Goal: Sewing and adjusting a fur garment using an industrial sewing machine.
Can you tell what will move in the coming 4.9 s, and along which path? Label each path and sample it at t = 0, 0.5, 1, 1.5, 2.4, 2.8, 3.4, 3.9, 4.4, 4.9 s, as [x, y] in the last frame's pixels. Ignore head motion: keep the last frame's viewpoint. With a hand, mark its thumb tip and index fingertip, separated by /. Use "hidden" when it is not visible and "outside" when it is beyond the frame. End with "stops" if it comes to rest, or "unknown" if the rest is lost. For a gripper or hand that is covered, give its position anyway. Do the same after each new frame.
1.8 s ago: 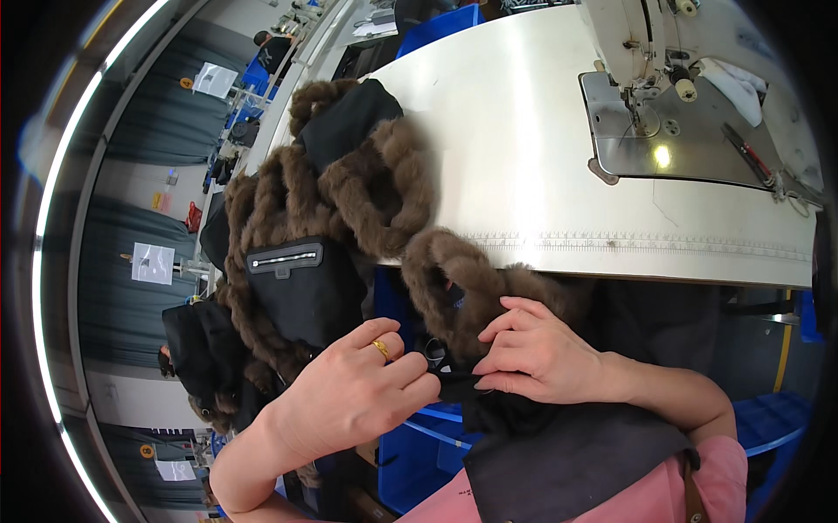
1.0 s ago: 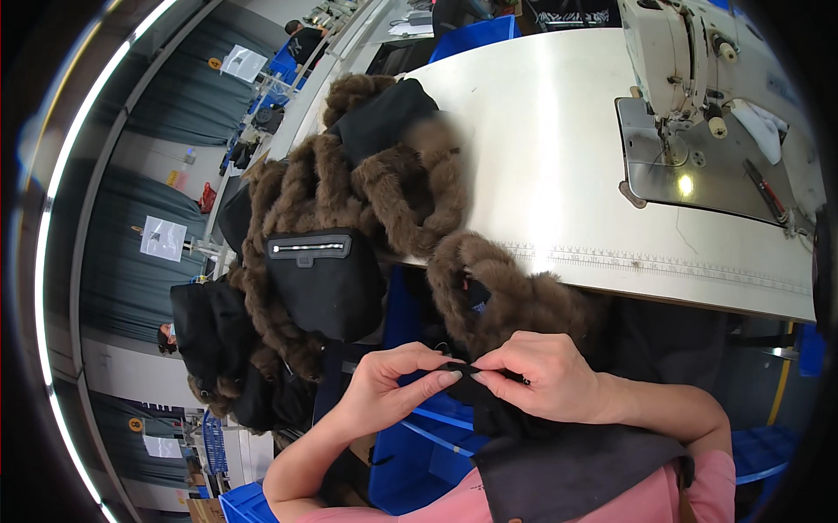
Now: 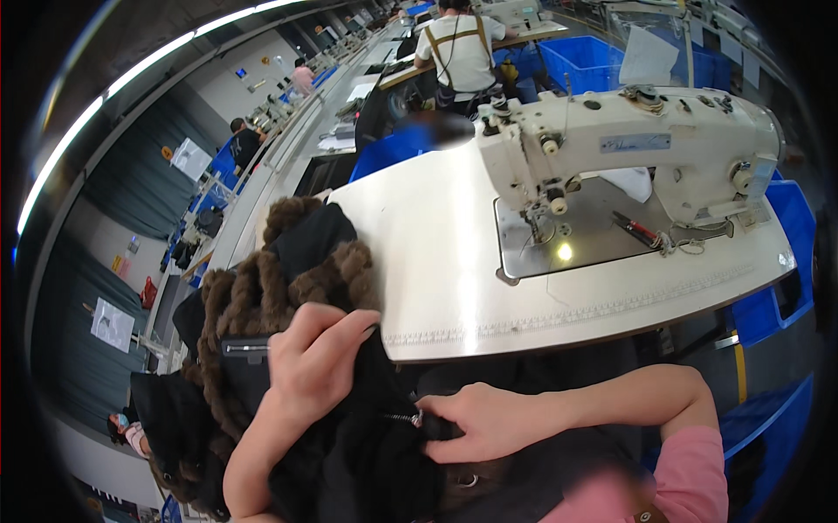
black bag with brown fur trim and handles: [380, 451] [492, 369] [499, 354] [501, 352] [501, 341] [501, 346] [503, 341] [508, 351] [507, 342] [501, 338]
left hand: [362, 328]/[374, 314] [518, 270]/[523, 262] [518, 265]/[515, 263] [498, 251]/[500, 241] [523, 277]/[523, 257] [521, 283]/[525, 260] [524, 283]/[526, 257] [525, 284]/[528, 263] [522, 276]/[521, 265] [494, 291]/[503, 280]
right hand: [430, 455]/[424, 421] [530, 331]/[545, 352] [548, 317]/[540, 301] [548, 300]/[541, 285] [550, 297]/[538, 280] [565, 225]/[559, 239] [560, 284]/[556, 271] [559, 290]/[568, 288] [557, 289]/[545, 268] [546, 280]/[542, 277]

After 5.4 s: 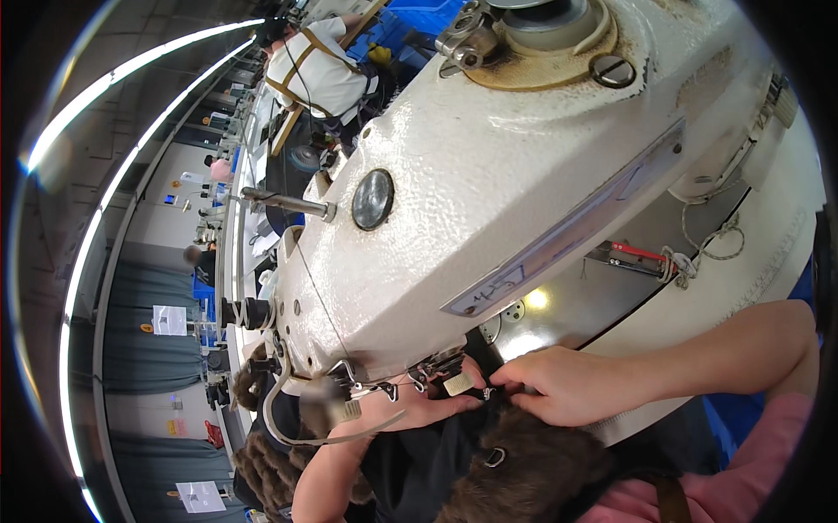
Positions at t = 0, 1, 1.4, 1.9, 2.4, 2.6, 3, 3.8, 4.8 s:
black bag with brown fur trim and handles: [478, 464] [465, 465] [462, 481] [436, 478] [448, 466] [472, 446] [494, 445] [496, 461] [475, 471]
left hand: [474, 405]/[473, 387] [449, 407]/[449, 376] [422, 448]/[437, 441] [428, 415]/[435, 390] [447, 385]/[446, 363] [435, 362]/[440, 348] [453, 376]/[464, 365] [456, 406]/[475, 369] [432, 401]/[454, 379]
right hand: [514, 401]/[496, 385] [475, 408]/[467, 387] [519, 455]/[486, 407] [508, 463]/[478, 430] [469, 409]/[465, 385] [459, 389]/[453, 376] [466, 368]/[482, 381] [507, 392]/[494, 375] [496, 432]/[484, 411]

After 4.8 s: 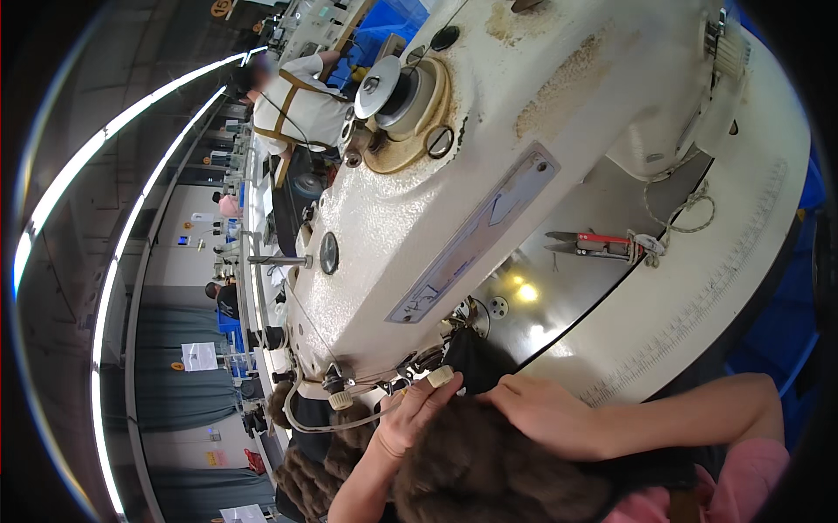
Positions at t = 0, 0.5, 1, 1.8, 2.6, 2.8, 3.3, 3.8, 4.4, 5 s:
black bag with brown fur trim and handles: [484, 458] [493, 449] [500, 456] [499, 460] [499, 451] [522, 454] [533, 441] [547, 442] [542, 433] [510, 453]
left hand: [442, 397]/[457, 374] [437, 416]/[450, 382] [433, 407]/[426, 387] [449, 415]/[458, 393] [478, 403]/[499, 372] [481, 409]/[506, 371] [494, 391]/[516, 353] [510, 388]/[522, 356] [496, 384]/[498, 365] [477, 380]/[475, 353]
right hand: [501, 419]/[488, 401] [475, 385]/[496, 386] [477, 394]/[494, 397] [486, 401]/[481, 404] [511, 412]/[514, 411] [544, 383]/[517, 368] [548, 336]/[529, 330] [573, 340]/[577, 334] [544, 339]/[537, 332] [539, 433]/[524, 415]

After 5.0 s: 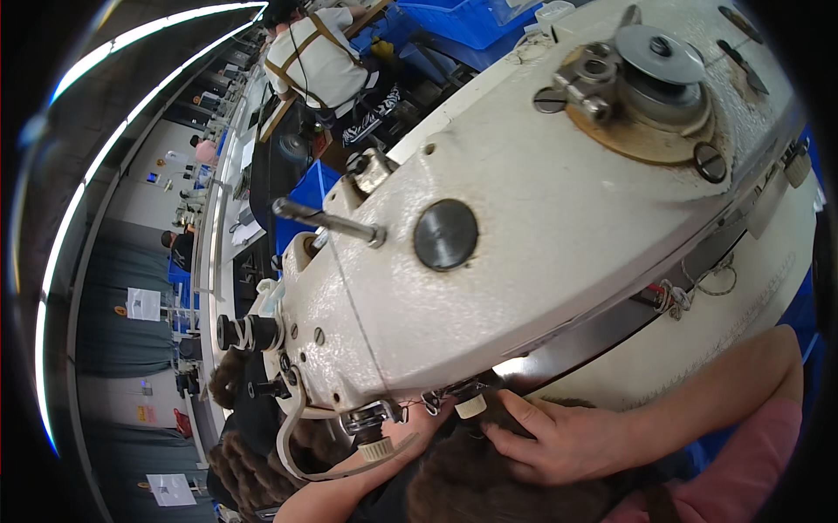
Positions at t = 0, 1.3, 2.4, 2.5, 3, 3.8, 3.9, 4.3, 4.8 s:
black bag with brown fur trim and handles: [484, 477] [481, 478] [472, 474] [472, 474] [465, 468] [483, 466] [492, 478] [485, 520] [764, 436]
left hand: [449, 394]/[453, 365] [442, 390]/[469, 359] [418, 396]/[436, 364] [415, 395]/[428, 364] [399, 383]/[411, 365] [435, 387]/[441, 366] [443, 411]/[447, 394] [445, 462]/[444, 464] [436, 491]/[437, 491]
right hand: [525, 462]/[511, 442] [521, 445]/[528, 431] [513, 434]/[522, 416] [513, 434]/[522, 416] [504, 435]/[517, 417] [520, 437]/[513, 425] [527, 457]/[521, 450] [539, 501]/[531, 503] unknown

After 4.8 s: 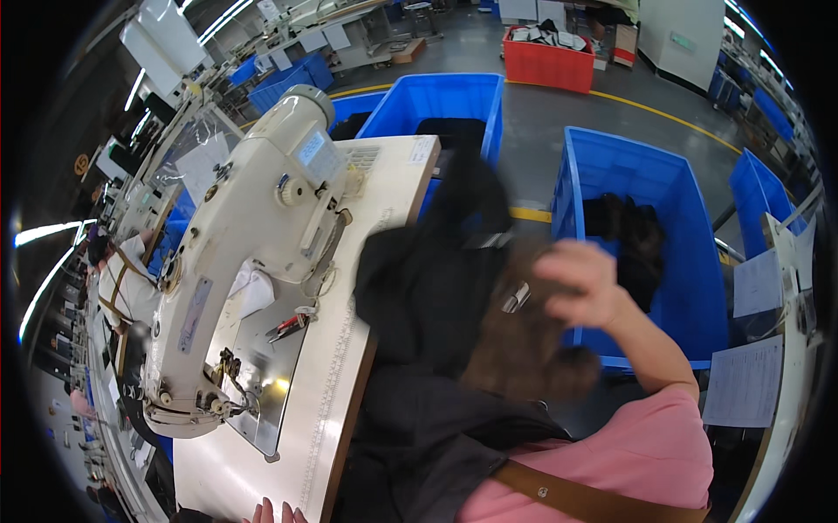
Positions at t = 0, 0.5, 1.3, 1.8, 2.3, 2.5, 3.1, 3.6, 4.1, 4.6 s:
left hand: [297, 515]/[284, 505] [337, 520]/[321, 515] outside outside outside outside outside outside outside outside
right hand: [540, 312]/[544, 296] [632, 288]/[635, 287] [342, 483]/[329, 493] [321, 516]/[286, 500] [289, 464]/[266, 443] [293, 474]/[265, 454] outside [296, 513]/[288, 510] outside outside

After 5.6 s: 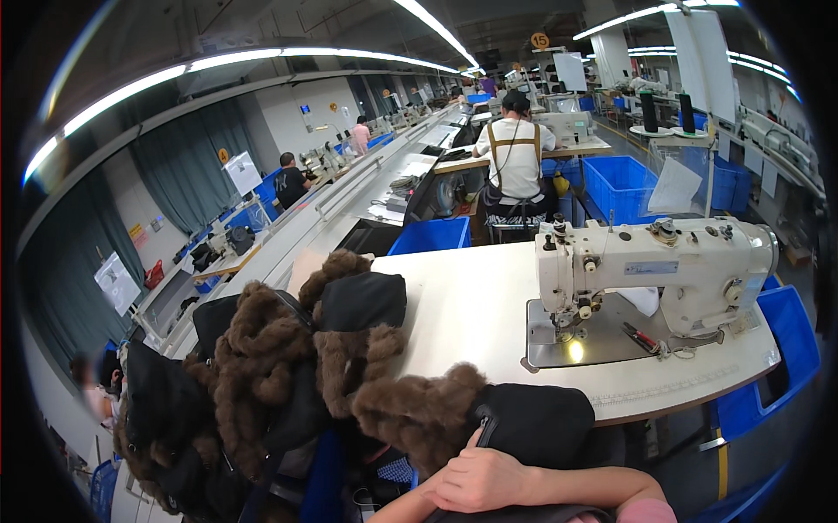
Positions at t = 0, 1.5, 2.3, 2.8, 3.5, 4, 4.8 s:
black bag with brown fur trim and handles: [484, 425] [449, 458] [479, 467] [476, 481] [459, 466] [452, 477] [453, 475]
left hand: [512, 428]/[507, 437] [520, 442]/[513, 442] [529, 464]/[531, 447] [471, 502]/[474, 492] unknown
right hand: [433, 492]/[455, 488] [489, 401]/[491, 401] [538, 407]/[533, 400] [491, 447]/[484, 444] [499, 449]/[487, 423] [478, 447]/[478, 436] [466, 474]/[456, 467]

